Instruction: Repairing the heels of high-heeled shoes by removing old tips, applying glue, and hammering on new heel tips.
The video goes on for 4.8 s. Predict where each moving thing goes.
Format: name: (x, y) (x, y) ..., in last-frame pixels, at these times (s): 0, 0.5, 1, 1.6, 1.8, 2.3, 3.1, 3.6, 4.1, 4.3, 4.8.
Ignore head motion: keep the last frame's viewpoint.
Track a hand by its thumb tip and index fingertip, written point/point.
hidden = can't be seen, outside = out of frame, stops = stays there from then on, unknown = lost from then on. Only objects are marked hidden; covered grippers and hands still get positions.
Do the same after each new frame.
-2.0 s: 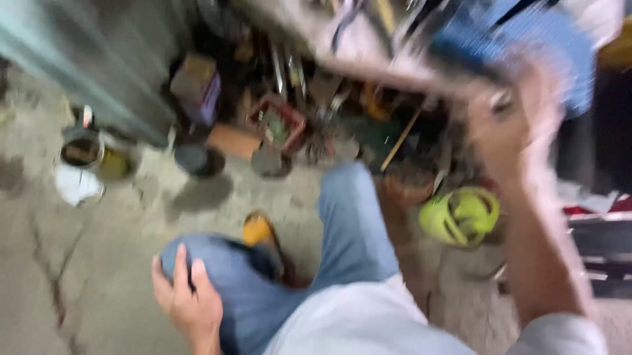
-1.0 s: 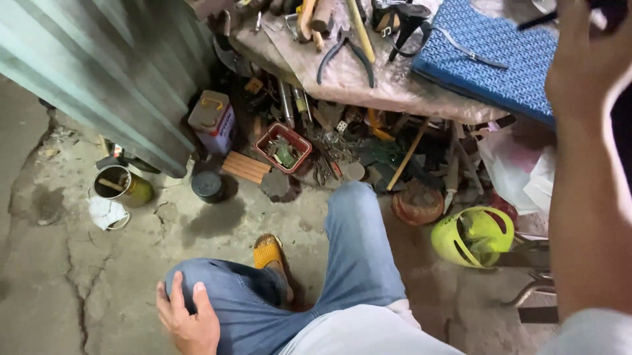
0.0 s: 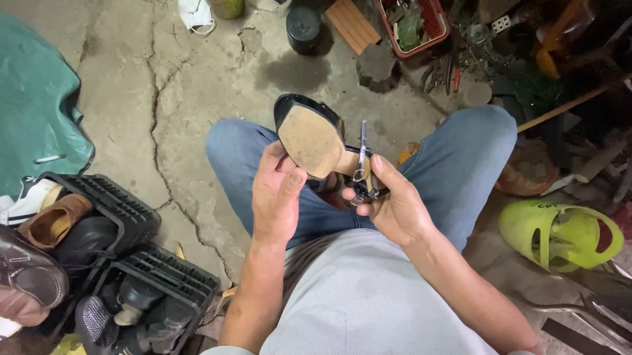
black patent high-heeled sandal: (326, 150) (306, 152) (300, 163) (300, 162) (305, 163) (341, 166) (370, 198) (374, 198) (383, 177) (395, 157) (416, 161)
black insole: hidden hidden hidden hidden hidden hidden hidden hidden (374, 196) (366, 189) (344, 168)
left hand: (298, 170)/(295, 141) (312, 166)/(277, 144) (326, 186)/(266, 157) (324, 185)/(266, 157) (330, 192)/(282, 152) (330, 192)/(308, 166) (353, 220)/(344, 203) (354, 223)/(349, 220) (360, 190)/(356, 169) (390, 198)/(379, 167) (339, 180)/(342, 180)
right hand: (371, 155)/(360, 163) (366, 187)/(371, 153) (362, 203)/(365, 184) (369, 202)/(366, 188) (363, 215)/(360, 213) (361, 216)/(386, 152) (384, 186)/(356, 156) (378, 193)/(356, 158) (424, 141)/(386, 144) (417, 165)/(402, 127) (464, 156)/(450, 128)

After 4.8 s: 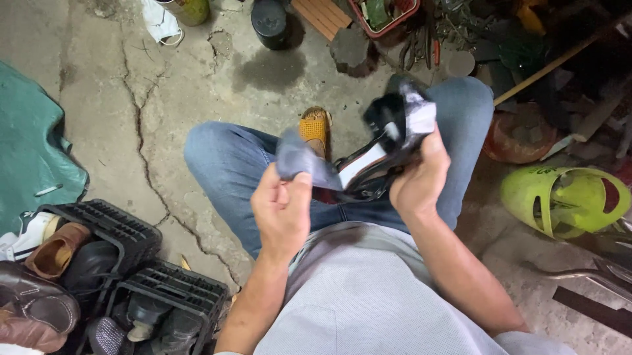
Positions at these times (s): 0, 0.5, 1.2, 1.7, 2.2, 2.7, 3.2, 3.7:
black patent high-heeled sandal: (380, 148) (398, 128) (393, 129) (407, 128) (426, 138) (416, 136) (378, 127) (338, 111)
black insole: (308, 166) (385, 145) (378, 144) (388, 147) (401, 162) (389, 170) (348, 156) (324, 164)
left hand: (306, 178)/(308, 177) (363, 199)/(342, 155) (321, 179)/(327, 160) (328, 179)/(326, 164) (341, 199)/(344, 175) (355, 192)/(350, 151) (359, 184)/(348, 168) (321, 174)/(310, 157)
right hand: (430, 135)/(415, 108) (453, 110)/(415, 109) (476, 117)/(413, 90) (481, 116)/(423, 93) (489, 126)/(438, 89) (479, 120)/(397, 87) (447, 124)/(376, 101) (360, 173)/(355, 152)

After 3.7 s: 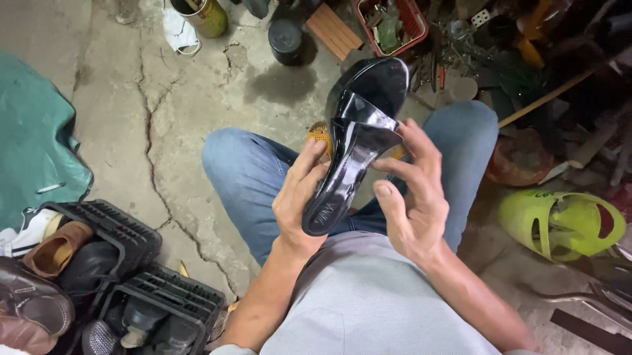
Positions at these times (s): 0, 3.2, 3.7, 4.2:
black patent high-heeled sandal: (360, 123) hidden (283, 91) (259, 40)
black insole: (344, 173) outside stops
blue textured mat: hidden outside outside (380, 88)

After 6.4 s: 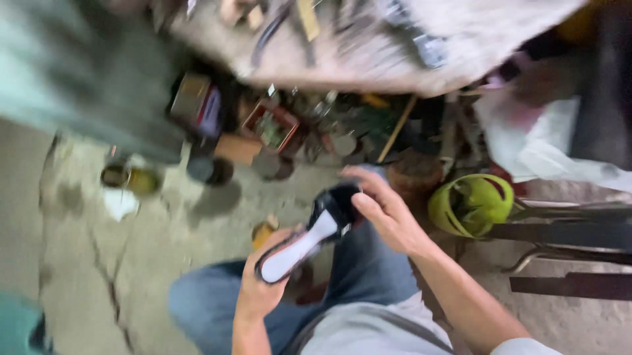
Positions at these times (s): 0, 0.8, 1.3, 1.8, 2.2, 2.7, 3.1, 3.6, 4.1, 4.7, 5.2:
black patent high-heeled sandal: (311, 235) outside outside stops
black patent high-heeled sandal: outside outside outside outside (328, 44) (267, 235) (265, 251) (270, 254) (245, 249) (232, 257) (237, 266)
black insole: hidden hidden hidden hidden hidden (287, 249) (289, 270) (289, 256) (304, 290) (339, 235) (365, 28)
left hand: (296, 258)/(295, 233) (273, 238)/(269, 234) (240, 243)/(239, 237) (256, 253)/(255, 243) (237, 224)/(252, 208) (211, 236)/(238, 212) (224, 242)/(242, 218) (221, 223)/(263, 241) (195, 241)/(241, 240) (183, 251)/(218, 236) (187, 262)/(226, 244)
right hand: (357, 202)/(347, 173) (528, 13)/(522, 30) (531, 7)/(535, 9) outside (357, 124)/(366, 81) (301, 275)/(294, 240) (282, 259)/(280, 252) (277, 270)/(273, 256) (288, 293)/(279, 292) (330, 232)/(359, 255) (371, 26)/(382, 10)

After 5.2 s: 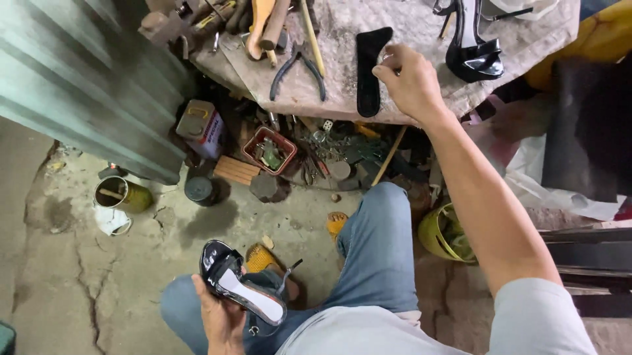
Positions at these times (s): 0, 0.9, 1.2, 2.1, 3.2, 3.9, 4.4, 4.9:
black patent high-heeled sandal: (240, 284) (282, 255) (388, 129) hidden hidden hidden hidden hidden
black insole: (370, 69) (366, 97) stops
left hand: (193, 278)/(231, 261) (219, 292)/(232, 253) (218, 293)/(191, 286) (208, 293)/(191, 290) (212, 299)/(171, 301) unknown
right hand: (377, 68)/(386, 56) (317, 287)/(311, 245) (406, 177)/(421, 133) (387, 147)/(385, 130) (390, 235)/(393, 220) (432, 222)/(432, 224) (458, 222)/(471, 225) (374, 202)/(372, 205)

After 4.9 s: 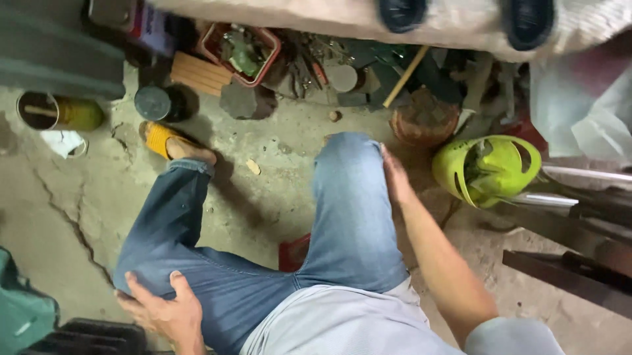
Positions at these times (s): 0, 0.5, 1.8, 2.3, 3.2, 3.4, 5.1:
round reddish-brown basket: (425, 118) (425, 118) (425, 118) (425, 118) (425, 118) (425, 118) (395, 143)
left hand: (174, 274)/(128, 275) (173, 280)/(125, 279) (162, 279)/(142, 268) (166, 292)/(147, 274) (165, 274)/(123, 271) (166, 275)/(126, 271) unknown
right hand: (384, 147)/(380, 144) (319, 175)/(331, 142) (316, 82)/(322, 77) (272, 173)/(283, 174) (323, 169)/(343, 143) (351, 151)/(365, 148) (395, 169)/(391, 169)

